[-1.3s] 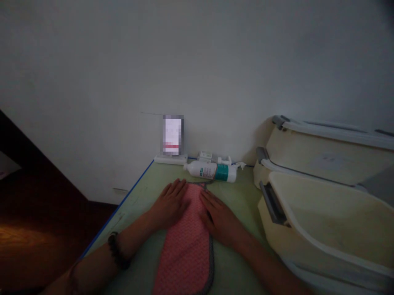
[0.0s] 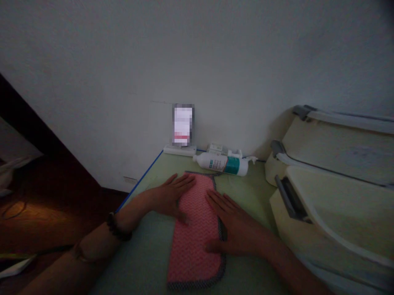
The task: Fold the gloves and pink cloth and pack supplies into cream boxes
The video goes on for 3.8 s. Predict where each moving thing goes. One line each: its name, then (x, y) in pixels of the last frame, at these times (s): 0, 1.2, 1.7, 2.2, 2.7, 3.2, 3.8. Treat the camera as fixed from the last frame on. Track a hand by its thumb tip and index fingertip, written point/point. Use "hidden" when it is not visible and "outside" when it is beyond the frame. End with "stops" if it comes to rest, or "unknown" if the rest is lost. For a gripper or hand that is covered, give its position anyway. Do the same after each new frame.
pink cloth with gray trim: (196, 229) (199, 230) (202, 232) stops
left hand: (188, 220)/(195, 182) (196, 181)/(192, 179) (197, 183)/(196, 180) (198, 185)/(197, 181) (197, 184)/(199, 182) (196, 187)/(197, 176) (193, 199)/(196, 189)
right hand: (210, 254)/(206, 198) (217, 197)/(226, 174) (222, 197)/(217, 185) (224, 191)/(220, 190) (222, 193)/(220, 191) (220, 197)/(218, 193) (223, 206)/(223, 199)

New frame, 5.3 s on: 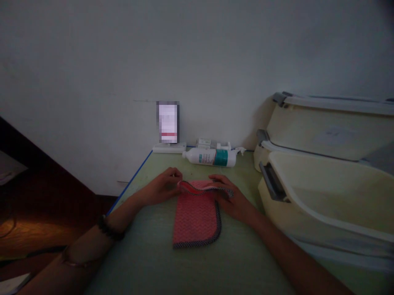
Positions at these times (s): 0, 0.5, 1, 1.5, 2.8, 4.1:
pink cloth with gray trim: (196, 211) (195, 197) (195, 200) stops
left hand: (184, 192)/(186, 192) (183, 188)/(189, 182) (181, 201)/(182, 198) (183, 212)/(185, 210) (184, 219)/(183, 219) (185, 205)/(189, 199)
right hand: (214, 194)/(204, 188) (215, 191)/(202, 179) (212, 205)/(204, 198) (211, 214)/(205, 208) (206, 237)/(199, 216) (200, 211)/(196, 212)

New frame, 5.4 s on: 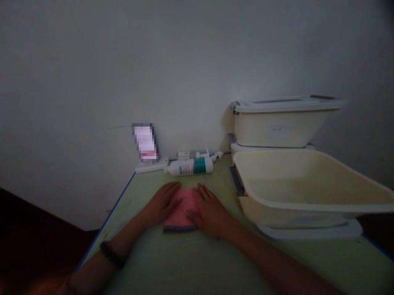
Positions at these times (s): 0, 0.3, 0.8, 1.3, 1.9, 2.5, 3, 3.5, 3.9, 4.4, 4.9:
pink cloth with gray trim: (182, 210) (186, 217) (186, 210) (182, 196) (182, 192) (180, 193) (181, 197) (176, 215) (178, 217) (179, 219) (175, 218)
left hand: (179, 199)/(181, 186) (178, 199)/(178, 193) (179, 205)/(181, 192) (170, 186)/(165, 176) (177, 199)/(174, 183) (165, 188)/(166, 174) (167, 200)/(173, 186) (166, 192)/(168, 188) (168, 197)/(170, 194) (168, 196)/(171, 192) (163, 193)/(163, 189)
right hand: (188, 213)/(194, 190) (198, 199)/(195, 188) (197, 192)/(197, 184) (196, 190)/(200, 172) (190, 205)/(192, 181) (196, 186)/(189, 186) (193, 193)/(195, 202) (198, 199)/(198, 191) (193, 209)/(189, 204) (193, 205)/(191, 188) (192, 207)/(190, 202)

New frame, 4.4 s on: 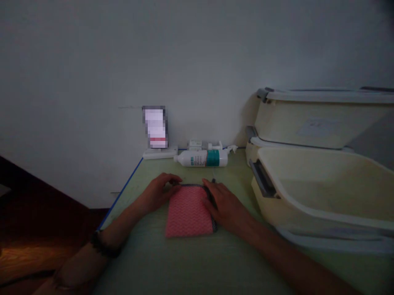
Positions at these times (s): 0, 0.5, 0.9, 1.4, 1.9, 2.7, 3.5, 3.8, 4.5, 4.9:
pink cloth with gray trim: (190, 211) (187, 210) (191, 237) (189, 227) (190, 217) (196, 216) (201, 226) stops
left hand: (179, 186)/(181, 182) (176, 183)/(174, 179) (184, 215)/(188, 212) (180, 213)/(186, 187) (179, 197)/(184, 197) (182, 195)/(183, 194) (183, 209)/(183, 206) (183, 201)/(182, 205) (184, 204)/(184, 199) (183, 202)/(178, 204)
right hand: (205, 199)/(203, 180) (205, 201)/(203, 195) (220, 261)/(212, 249) (217, 255)/(216, 247) (198, 217)/(206, 219) (208, 196)/(204, 194) (211, 199)/(210, 201) (211, 202)/(213, 203) (204, 206)/(199, 185) (209, 206)/(203, 193)

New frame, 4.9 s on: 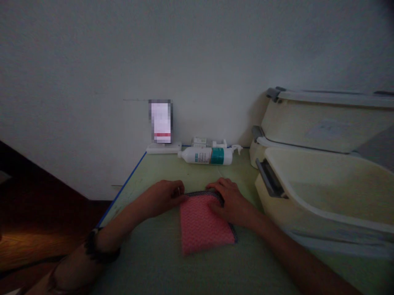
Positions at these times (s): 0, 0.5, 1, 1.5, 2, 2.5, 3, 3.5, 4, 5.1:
pink cloth with gray trim: (205, 222) (205, 221) (204, 217) (204, 213) (200, 205) (192, 194) (199, 194) (199, 192) (200, 191) (199, 188)
left hand: (187, 197)/(181, 199) (190, 193)/(184, 194) (190, 193)/(189, 191) (190, 193)/(191, 183) (189, 187)/(189, 175) (184, 177)/(183, 177) (191, 185)/(190, 178) (189, 188)/(191, 181) (189, 181)/(192, 174) (186, 179)/(186, 172)
right hand: (212, 203)/(206, 190) (216, 205)/(213, 197) (209, 201)/(206, 187) (213, 195)/(211, 187) (210, 187)/(213, 184) (206, 193)/(210, 187) (213, 186)/(214, 180) (209, 181)/(210, 179) (213, 186)/(217, 168) (215, 181)/(214, 186)

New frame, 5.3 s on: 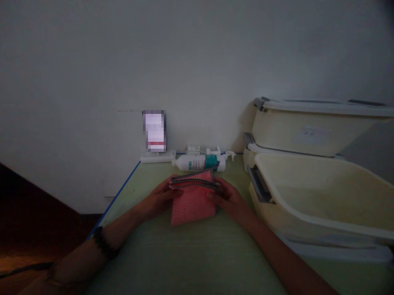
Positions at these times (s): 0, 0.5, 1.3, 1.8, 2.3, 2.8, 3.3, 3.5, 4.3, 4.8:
pink cloth with gray trim: (193, 198) (195, 207) (196, 198) (198, 192) (200, 195) (198, 197) (198, 196) (197, 197) (198, 197) (193, 193)
left hand: (184, 193)/(187, 182) (188, 192)/(194, 190) (187, 195)/(192, 185) (185, 188)/(191, 187) (182, 191)/(188, 186) (183, 192)/(188, 182) (183, 189)/(186, 186) (183, 191)/(186, 183) (179, 190)/(183, 183) (185, 193)/(182, 181)
right hand: (209, 195)/(207, 182) (209, 198)/(209, 190) (210, 194)/(206, 187) (214, 191)/(210, 181) (216, 194)/(208, 190) (213, 196)/(207, 180) (217, 197)/(208, 191) (215, 195)/(205, 187) (216, 196)/(207, 186) (213, 196)/(205, 203)

